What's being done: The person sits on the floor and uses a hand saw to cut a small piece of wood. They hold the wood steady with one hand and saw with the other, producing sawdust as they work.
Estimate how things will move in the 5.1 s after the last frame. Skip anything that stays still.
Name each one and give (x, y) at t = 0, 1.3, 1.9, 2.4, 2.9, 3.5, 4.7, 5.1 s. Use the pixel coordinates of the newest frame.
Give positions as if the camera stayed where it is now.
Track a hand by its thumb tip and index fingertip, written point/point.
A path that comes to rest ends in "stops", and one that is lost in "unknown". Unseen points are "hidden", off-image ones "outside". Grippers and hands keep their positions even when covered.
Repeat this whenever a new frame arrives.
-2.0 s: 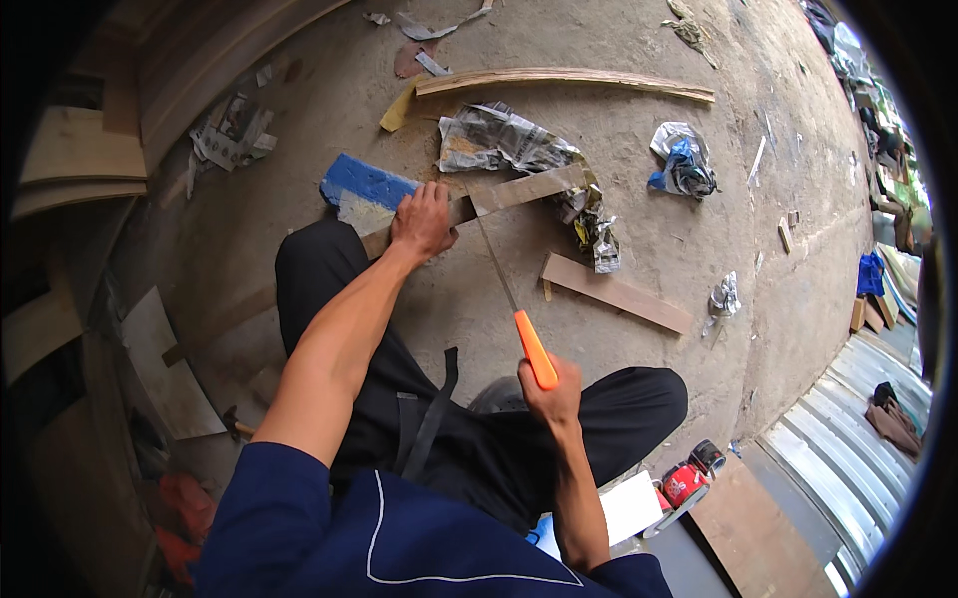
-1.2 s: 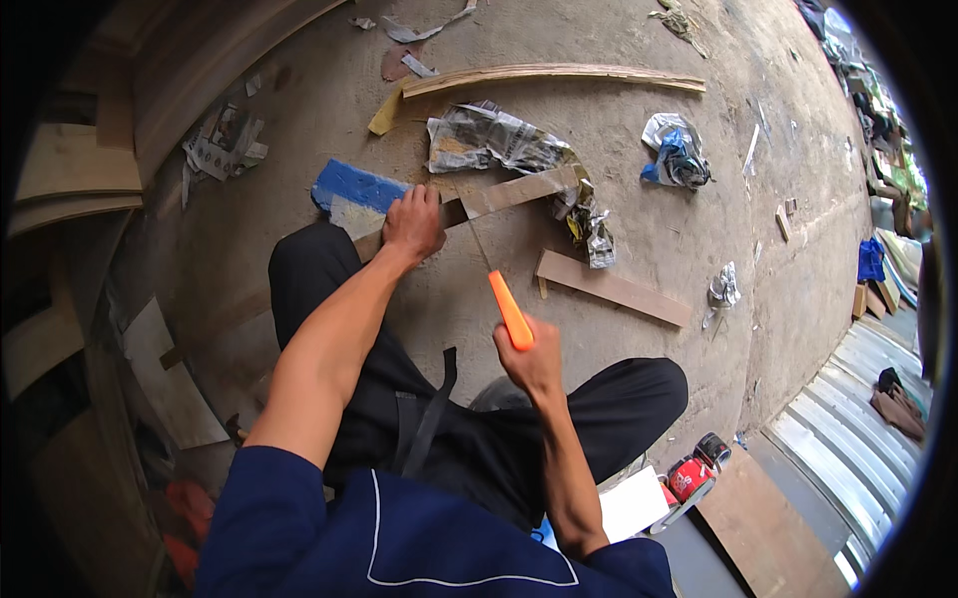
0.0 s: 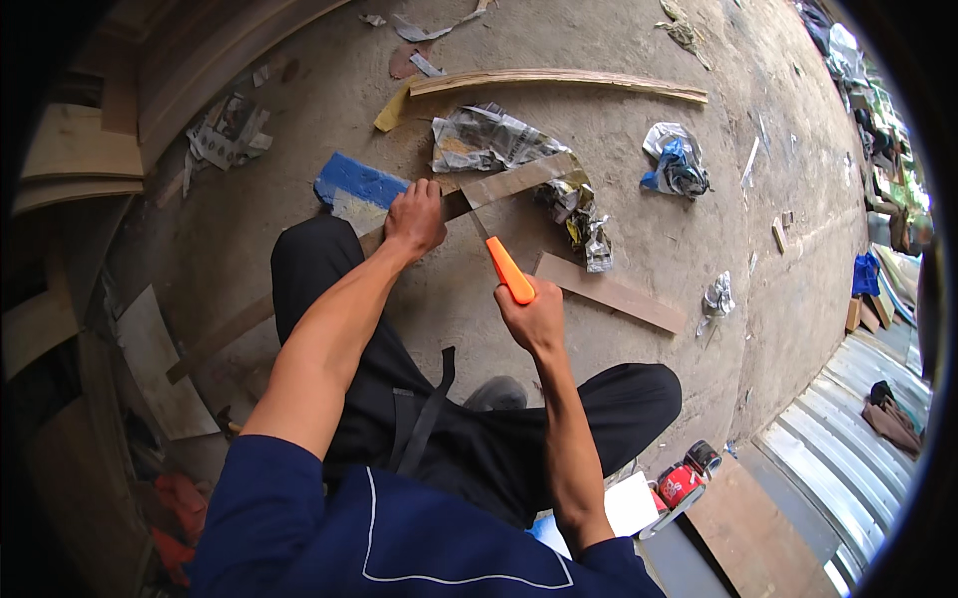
hand saw with orange handle: (494, 245) (491, 273) (505, 312) (501, 306) (499, 292) (492, 269) (498, 298) (501, 297)
long thin brown wood strip: (454, 203) (456, 214) (452, 218) (453, 219) (458, 220) (462, 224) (452, 212) (453, 211)
left hand: (432, 220)/(431, 196) (433, 225)/(437, 207) (430, 222)/(433, 206) (430, 227)/(433, 209) (433, 226)/(437, 208) (436, 233)/(439, 218) (432, 221)/(433, 202) (432, 223)/(435, 204)
right hand: (501, 296)/(510, 301) (487, 328)/(495, 334) (500, 352)/(508, 358) (497, 342)/(505, 352) (501, 334)/(508, 340) (491, 324)/(499, 334) (497, 334)/(507, 339) (500, 334)/(509, 342)

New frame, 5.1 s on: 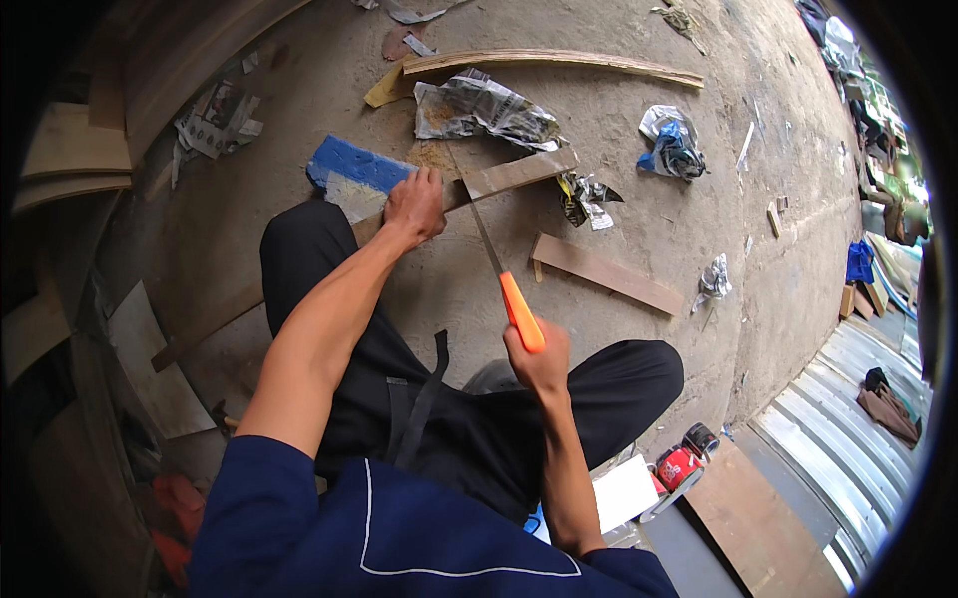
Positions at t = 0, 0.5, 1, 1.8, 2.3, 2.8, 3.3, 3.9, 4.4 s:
hand saw with orange handle: (506, 278) (492, 230) (503, 237) (502, 237) (492, 229) (496, 259) (491, 255) (503, 278) (515, 317)
left hand: (433, 205)/(435, 185) (435, 205)/(435, 184) (436, 208)/(437, 187) (437, 206)/(437, 182) (438, 211)/(437, 187) (441, 221)/(441, 197) (446, 218)/(440, 186) (449, 214)/(428, 181) (448, 227)/(432, 197)
right hand: (505, 316)/(514, 325) (497, 281)/(506, 290) (502, 290)/(509, 295) (501, 290)/(508, 295) (495, 283)/(502, 289) (500, 306)/(507, 314) (489, 299)/(496, 306) (502, 328)/(513, 337) (513, 362)/(522, 372)

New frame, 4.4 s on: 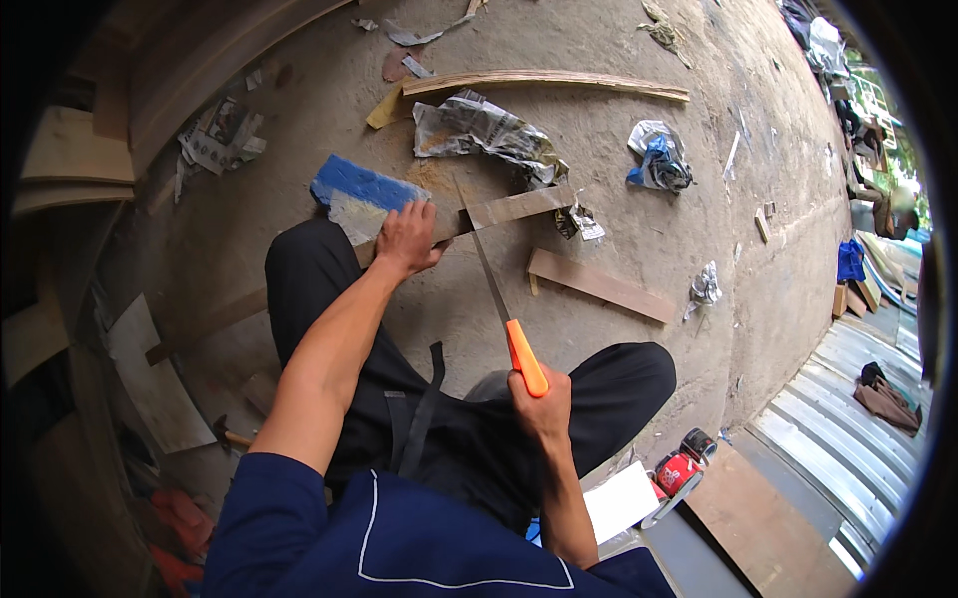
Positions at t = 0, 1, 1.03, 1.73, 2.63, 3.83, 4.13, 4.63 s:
hand saw with orange handle: (513, 326) (522, 321) (520, 316) (510, 296) (502, 293) (501, 283) (525, 333) (531, 326)
right hand: (513, 369)/(521, 379) (519, 351)/(528, 359) (519, 350)/(528, 358) (512, 341)/(523, 351) (505, 336)/(514, 344) (505, 328)/(514, 332) (527, 374)/(535, 379) (534, 374)/(538, 374)

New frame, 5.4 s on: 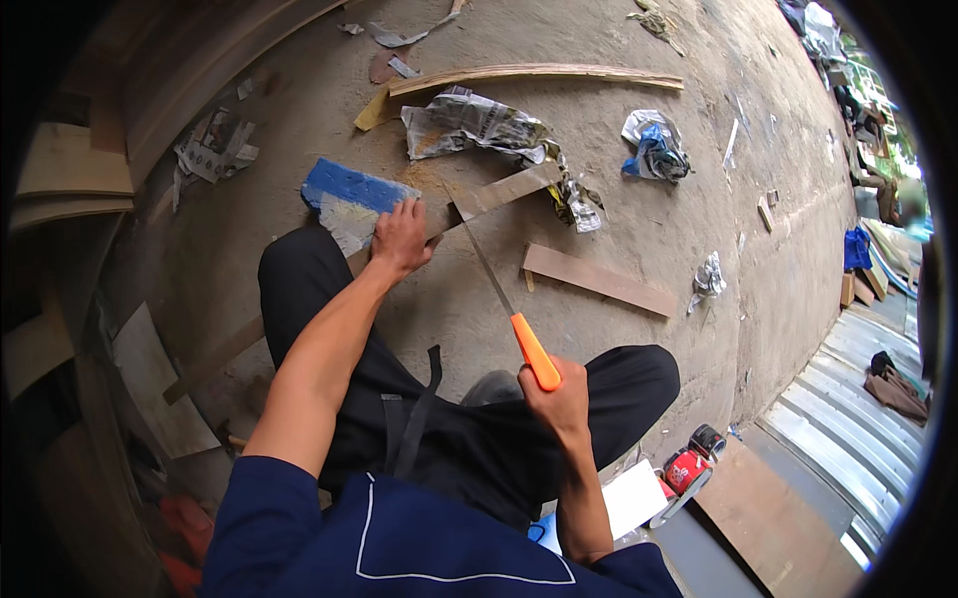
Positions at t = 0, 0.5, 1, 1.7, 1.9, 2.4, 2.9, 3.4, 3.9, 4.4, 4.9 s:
hand saw with orange handle: (518, 320) (517, 304) (497, 270) (507, 302) (492, 259) (489, 257) (537, 322) (629, 261) (638, 262) (600, 267) (592, 259)
long thin brown wood strip: (443, 217) (444, 214) (445, 214) (441, 213) (444, 211) (440, 202) (436, 216) (437, 205) (444, 193) (442, 201) (435, 211)
left hand: (436, 236)/(418, 208) (437, 234)/(419, 206) (441, 238)/(421, 212) (435, 230)/(415, 205) (438, 232)/(419, 206) (435, 224)/(416, 198) (435, 234)/(417, 207) (451, 227)/(425, 195) (458, 198)/(430, 195) (450, 199)/(436, 188) (432, 177)/(422, 190)
right hand: (520, 361)/(528, 366) (521, 344)/(530, 349) (504, 314)/(515, 321) (513, 343)/(522, 346) (498, 304)/(510, 309) (493, 303)/(504, 308) (542, 379)/(549, 381) (613, 306)/(611, 315) (618, 305)/(617, 315) (588, 319)/(590, 321) (580, 311)/(582, 310)

